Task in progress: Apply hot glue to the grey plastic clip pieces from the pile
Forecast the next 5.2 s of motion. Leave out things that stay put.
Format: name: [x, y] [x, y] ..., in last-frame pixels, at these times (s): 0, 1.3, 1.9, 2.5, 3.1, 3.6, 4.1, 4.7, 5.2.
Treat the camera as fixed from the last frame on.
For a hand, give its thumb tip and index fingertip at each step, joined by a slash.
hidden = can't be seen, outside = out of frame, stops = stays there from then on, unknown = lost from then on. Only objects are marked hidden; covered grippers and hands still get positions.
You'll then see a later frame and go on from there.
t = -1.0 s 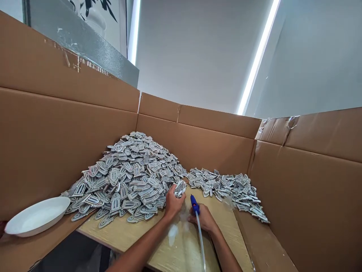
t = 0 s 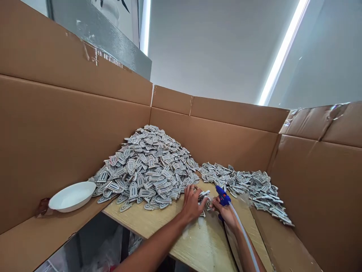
blue hot glue gun: [223, 196] [224, 195] [220, 195] [221, 196] [220, 196] [218, 197] [218, 197] [211, 201] [220, 196]
handful of grey plastic clips: [204, 200] [203, 213] stops
grey plastic clip: hidden [204, 193] [205, 195] [202, 193] [196, 189] [199, 189] [198, 190] [197, 188] [196, 186]
left hand: [206, 198]/[204, 194] [202, 194]/[205, 191] [209, 199]/[204, 192] [210, 197]/[207, 194] [207, 194]/[200, 190] [208, 195]/[205, 194] [208, 195]/[205, 194] [202, 195]/[200, 198] [200, 188]/[198, 192]
right hand: [212, 198]/[218, 201] [212, 196]/[218, 200] [208, 196]/[213, 200] [207, 197]/[214, 203] [218, 194]/[213, 202] [214, 196]/[212, 204] [213, 196]/[215, 211] [204, 199]/[207, 205] [215, 194]/[212, 203]

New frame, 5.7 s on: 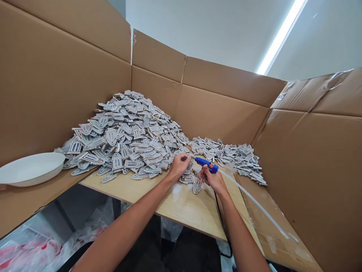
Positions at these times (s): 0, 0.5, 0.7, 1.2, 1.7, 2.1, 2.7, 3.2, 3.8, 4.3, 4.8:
blue hot glue gun: [208, 165] [206, 164] [206, 165] [207, 165] [207, 164] [206, 165] [205, 164] [211, 163] [212, 168] [208, 171] [217, 165]
grey plastic clip: [188, 156] [188, 157] [188, 157] [188, 156] [189, 156] [188, 156] [188, 155] [152, 125] hidden hidden hidden
left hand: [192, 158]/[190, 163] [192, 159]/[190, 163] [193, 159]/[190, 163] [193, 158]/[190, 162] [193, 158]/[189, 163] [192, 159]/[189, 162] [190, 158]/[187, 162] [155, 133]/[156, 130] [183, 175]/[184, 173] [180, 174]/[184, 173] [183, 170]/[187, 167]
right hand: [203, 163]/[199, 176] [201, 162]/[201, 177] [201, 162]/[201, 177] [201, 163]/[201, 177] [202, 163]/[204, 179] [200, 163]/[202, 178] [200, 163]/[201, 172] [204, 160]/[204, 172] [205, 175]/[208, 178] [205, 181]/[207, 181] [206, 169]/[210, 172]

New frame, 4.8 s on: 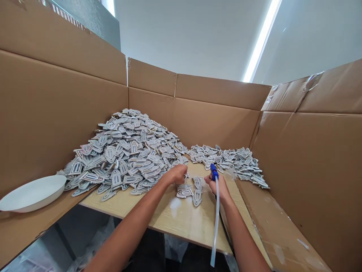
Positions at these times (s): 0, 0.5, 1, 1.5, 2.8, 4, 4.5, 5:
blue hot glue gun: [214, 172] [216, 170] [213, 170] [214, 170] [210, 171] hidden [202, 176] [202, 175]
grey plastic clip: [186, 175] [196, 174] [194, 174] [198, 177] [192, 172] [190, 169] stops
left hand: [181, 181]/[186, 177] [195, 177]/[196, 170] [197, 175]/[197, 175] [201, 183]/[205, 176] [196, 172]/[196, 172] [196, 175]/[194, 169] [194, 175]/[194, 169] [192, 172]/[189, 169]
right hand: [204, 177]/[209, 180] [203, 171]/[210, 176] [202, 172]/[206, 177] [202, 173]/[205, 175] [203, 171]/[200, 174] unknown

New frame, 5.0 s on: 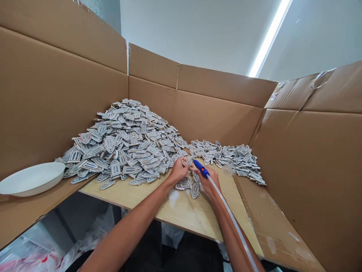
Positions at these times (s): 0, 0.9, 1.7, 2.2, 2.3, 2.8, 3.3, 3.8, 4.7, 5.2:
blue hot glue gun: [201, 168] [204, 167] [205, 167] [205, 167] [205, 167] [204, 167] [220, 165] [212, 167] [211, 168] [213, 165]
grey plastic clip: [188, 162] [187, 162] [187, 162] [187, 161] [188, 161] [194, 166] [152, 136] hidden hidden hidden
left hand: [192, 166]/[188, 162] [190, 161]/[188, 164] [190, 164]/[190, 166] [190, 164]/[190, 166] [191, 164]/[190, 166] [193, 167]/[192, 171] [154, 140]/[153, 140] [187, 174]/[186, 168] [196, 170]/[193, 169] [198, 164]/[198, 169]
right hand: [195, 168]/[197, 174] [200, 165]/[198, 177] [200, 165]/[200, 178] [199, 164]/[202, 179] [199, 165]/[202, 179] [198, 166]/[200, 175] [217, 158]/[213, 168] [204, 166]/[207, 175] [201, 173]/[207, 177] [200, 165]/[206, 172]

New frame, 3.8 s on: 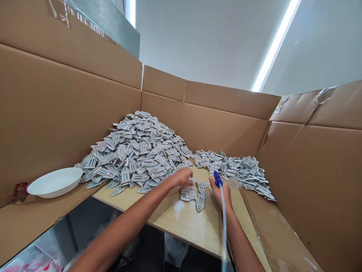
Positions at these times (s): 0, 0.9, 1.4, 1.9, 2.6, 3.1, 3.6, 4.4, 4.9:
blue hot glue gun: [218, 179] [217, 180] [218, 177] [218, 177] [215, 178] [212, 178] [211, 178] [207, 180] [207, 179]
grey plastic clip: hidden [196, 180] [199, 181] [200, 183] [200, 180] [200, 179] [197, 177] [193, 172] [193, 172]
left hand: [193, 184]/[191, 179] [202, 181]/[198, 179] [203, 175]/[203, 180] [204, 181]/[200, 179] [201, 191]/[205, 180] [200, 190]/[206, 178] [201, 181]/[201, 174] [198, 178]/[198, 170] [199, 178]/[197, 170]
right hand: [209, 177]/[212, 187] [206, 184]/[213, 188] [205, 176]/[212, 184] [205, 176]/[211, 183] [206, 178]/[208, 182] [204, 179]/[206, 184] [203, 178]/[205, 182] [202, 178]/[199, 188] [201, 178]/[205, 191]

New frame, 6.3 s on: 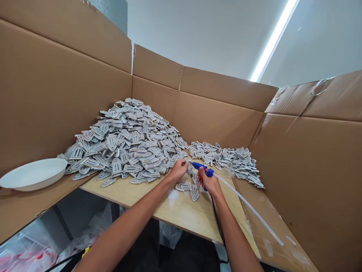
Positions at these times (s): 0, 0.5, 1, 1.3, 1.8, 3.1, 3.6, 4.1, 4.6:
blue hot glue gun: [204, 168] [204, 169] [205, 169] [203, 170] [215, 168] [202, 175] [206, 171] [209, 168] [208, 169]
grey plastic clip: [188, 165] [188, 164] [188, 165] [188, 162] [182, 157] hidden hidden hidden hidden
grey plastic clip: hidden hidden hidden hidden [194, 177] [194, 177] [193, 177] [193, 172] [190, 166]
left hand: [190, 164]/[188, 168] [189, 164]/[188, 168] [190, 163]/[187, 168] [191, 163]/[186, 169] [183, 158]/[182, 163] [187, 168]/[183, 165] [188, 161]/[190, 166] [200, 170]/[196, 170] [197, 173]/[194, 166]
right hand: [199, 166]/[197, 176] [199, 165]/[198, 176] [199, 165]/[199, 177] [198, 167]/[198, 176] [211, 163]/[211, 171] [196, 183]/[199, 182] [199, 177]/[202, 178] [197, 170]/[200, 173] [199, 170]/[201, 174]

